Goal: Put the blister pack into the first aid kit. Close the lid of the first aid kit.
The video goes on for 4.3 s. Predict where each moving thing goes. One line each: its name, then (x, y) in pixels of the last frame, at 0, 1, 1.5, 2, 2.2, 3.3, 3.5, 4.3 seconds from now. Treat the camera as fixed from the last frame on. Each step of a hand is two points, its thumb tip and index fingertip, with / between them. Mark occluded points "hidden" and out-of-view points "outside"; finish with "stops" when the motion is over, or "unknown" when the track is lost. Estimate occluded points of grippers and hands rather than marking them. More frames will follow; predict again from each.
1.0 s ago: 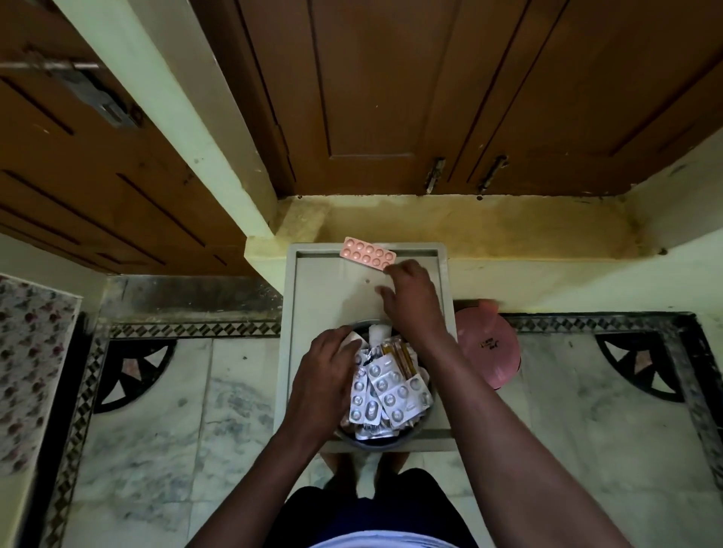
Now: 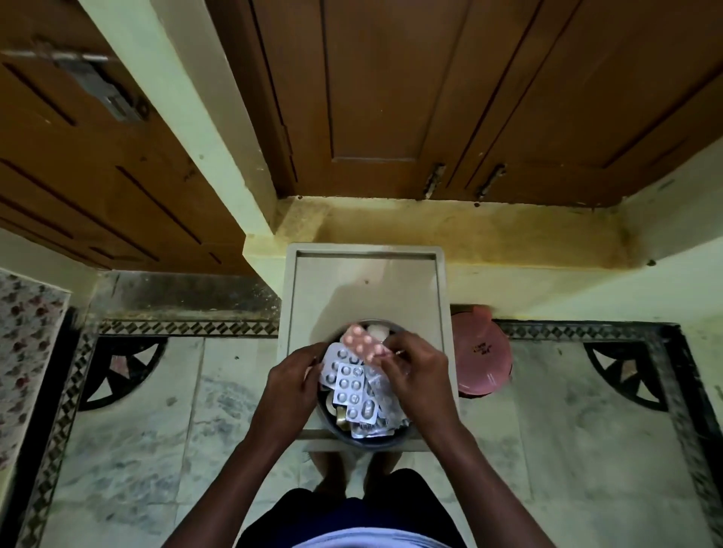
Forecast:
pink blister pack: (366, 345) (375, 376) (340, 354) (326, 353) (348, 363) hidden hidden hidden
round first aid container with medicines: (364, 386) (369, 388) (341, 368) (327, 364) (347, 372) (362, 378) stops
round dark lid with first aid label: hidden hidden (378, 399) (416, 379) (436, 350) (392, 355) (377, 366) (363, 367)
left hand: (316, 364)/(326, 344) (312, 373)/(319, 375) (280, 360)/(287, 362) (263, 362)/(271, 359) (291, 365)/(295, 362) (350, 337)/(355, 329) (331, 339)/(342, 327) (312, 335)/(316, 331)
right hand: (384, 356)/(386, 353) (424, 364)/(418, 357) (410, 385)/(421, 371) (467, 361)/(466, 352) (482, 349)/(484, 336) (444, 345)/(461, 331) (430, 354)/(429, 349) (406, 374)/(413, 360)

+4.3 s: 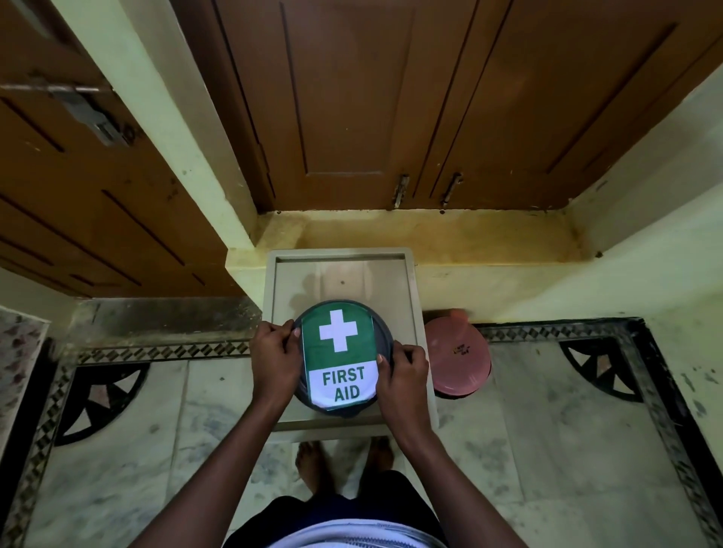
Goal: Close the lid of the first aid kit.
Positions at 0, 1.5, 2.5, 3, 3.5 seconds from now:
round first aid container with medicines: (341, 364) (341, 364) (338, 359) (337, 357) (338, 326)
round dark lid with first aid label: (341, 356) (339, 354) (338, 351) (338, 350) (339, 319)
left hand: (292, 328)/(296, 325) (294, 318)/(298, 332) (292, 332)/(291, 329) (291, 333)/(286, 330) (299, 327)/(290, 311)
right hand: (382, 359)/(388, 347) (378, 314)/(386, 342) (379, 315)/(378, 332) (384, 332)/(384, 344) (384, 330)/(388, 322)

